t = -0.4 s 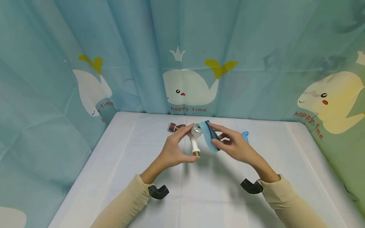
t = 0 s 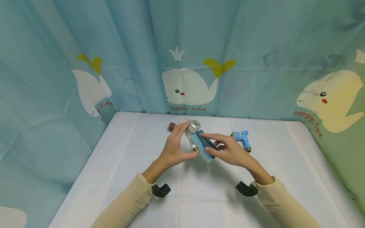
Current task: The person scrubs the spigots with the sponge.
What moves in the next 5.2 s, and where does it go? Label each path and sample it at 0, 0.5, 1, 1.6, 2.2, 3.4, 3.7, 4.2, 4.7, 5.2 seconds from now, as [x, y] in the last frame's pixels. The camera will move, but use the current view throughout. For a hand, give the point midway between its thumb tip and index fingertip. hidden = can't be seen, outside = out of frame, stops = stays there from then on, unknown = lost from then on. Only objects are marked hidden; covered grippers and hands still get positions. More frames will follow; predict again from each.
blue sponge: [204, 146] [204, 150] [209, 142] [208, 140] [215, 139] [217, 140] [204, 140] [209, 130] [213, 127] [215, 133]
white spigot: [192, 136] [192, 137] [198, 134] [198, 136] [192, 146] [193, 143] [197, 151] [198, 148] stops
left hand: [194, 136] [196, 141] [198, 136] [194, 135] [190, 146] [193, 144] [196, 144] [198, 148] stops
right hand: [204, 143] [203, 148] [205, 138] [207, 137] [215, 137] [217, 139] [205, 146] [206, 137] [210, 133] [214, 135]

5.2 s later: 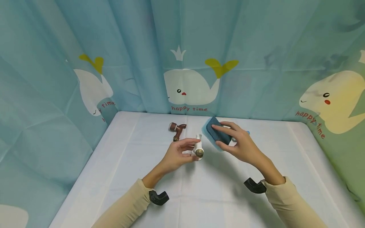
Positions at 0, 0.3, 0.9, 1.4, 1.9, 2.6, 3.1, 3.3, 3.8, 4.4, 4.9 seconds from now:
blue sponge: [216, 133] [212, 134] [220, 129] [247, 136] [250, 140] [249, 144] [221, 138] [207, 138] [212, 131] [211, 126] [213, 122]
white spigot: [198, 148] [194, 142] [198, 143] [213, 135] [214, 136] [209, 135] stops
brown spigot: [178, 130] [178, 130] [178, 130] [178, 130] [178, 130] [184, 130] [202, 134] [200, 144] [198, 141] [201, 141] [201, 138]
left hand: [199, 149] [196, 143] [199, 142] [209, 136] [209, 134] [184, 133] [197, 133] [199, 136] [201, 140] stops
right hand: [215, 136] [212, 140] [219, 133] [245, 132] [249, 136] [248, 142] [221, 143] [207, 146] [208, 142] [209, 134] [209, 133]

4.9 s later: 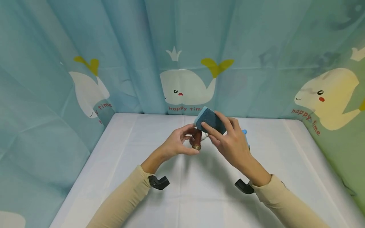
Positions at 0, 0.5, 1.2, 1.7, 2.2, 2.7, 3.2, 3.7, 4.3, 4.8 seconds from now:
blue sponge: [209, 122] [204, 132] [203, 135] [208, 136] [213, 127] [212, 124] [202, 140] [205, 132] [202, 135] [213, 130]
brown spigot: [196, 138] [195, 133] [193, 130] [194, 136] [195, 138] [196, 140] [190, 125] [193, 136] [192, 139] [187, 136]
left hand: [199, 139] [196, 131] [193, 130] [193, 137] [196, 139] [198, 142] [192, 132] [194, 133] [194, 135] [189, 134]
right hand: [206, 133] [205, 135] [204, 136] [204, 135] [209, 132] [208, 129] [202, 143] [203, 137] [203, 138] [212, 134]

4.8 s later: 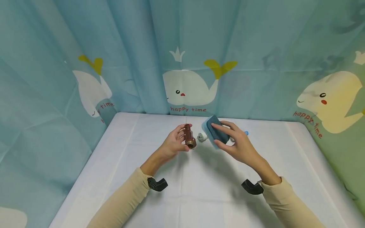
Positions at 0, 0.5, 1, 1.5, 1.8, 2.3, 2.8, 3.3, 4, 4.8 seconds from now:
blue sponge: [215, 131] [225, 130] [225, 130] [219, 132] [210, 134] [208, 134] [200, 135] [203, 135] [203, 135] [200, 128]
brown spigot: [189, 137] [187, 137] [192, 135] [190, 133] [192, 134] [192, 134] [188, 127] [188, 129] [188, 128] [189, 133]
left hand: [191, 135] [186, 133] [187, 131] [186, 127] [189, 129] [188, 130] [188, 128] [187, 127] [187, 127] [188, 130]
right hand: [215, 134] [225, 132] [224, 133] [218, 135] [210, 138] [207, 138] [199, 138] [200, 136] [201, 137] [199, 134]

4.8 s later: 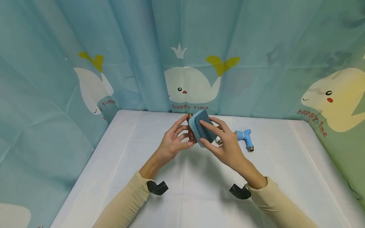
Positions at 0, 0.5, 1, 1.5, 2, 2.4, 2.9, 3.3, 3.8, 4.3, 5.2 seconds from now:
blue sponge: [202, 127] [210, 121] [215, 130] [207, 130] [202, 133] [204, 133] [201, 135] [214, 131] [217, 133] [212, 133] [203, 125]
brown spigot: [190, 131] [197, 137] [199, 146] [193, 132] [189, 123] [188, 124] [187, 122] [187, 127] [187, 131] [186, 132] [189, 139]
left hand: [189, 128] [196, 138] [198, 147] [191, 131] [186, 123] [184, 123] [184, 123] [182, 120] [190, 134] [188, 132] [190, 135]
right hand: [201, 132] [209, 126] [214, 131] [207, 133] [200, 138] [200, 137] [200, 138] [211, 133] [214, 135] [211, 135] [201, 132]

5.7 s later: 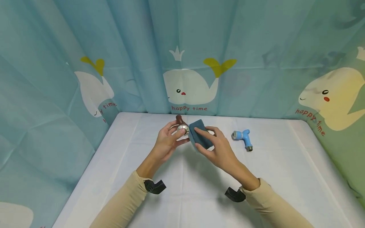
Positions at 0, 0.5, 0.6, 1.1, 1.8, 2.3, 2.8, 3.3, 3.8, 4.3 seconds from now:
blue sponge: [200, 135] [202, 136] [201, 135] [208, 134] [211, 133] [201, 125] [198, 129] [203, 129] [198, 127] [208, 119]
brown spigot: [182, 127] [183, 131] [183, 129] [184, 132] [184, 135] [189, 140] [190, 144] [187, 135] [191, 143] [191, 137]
left hand: [183, 126] [183, 128] [184, 127] [181, 124] [188, 136] [192, 140] [193, 143] [190, 137] stops
right hand: [196, 138] [197, 140] [197, 140] [205, 139] [208, 137] [197, 134] [199, 134] [201, 133] [198, 133] [205, 126]

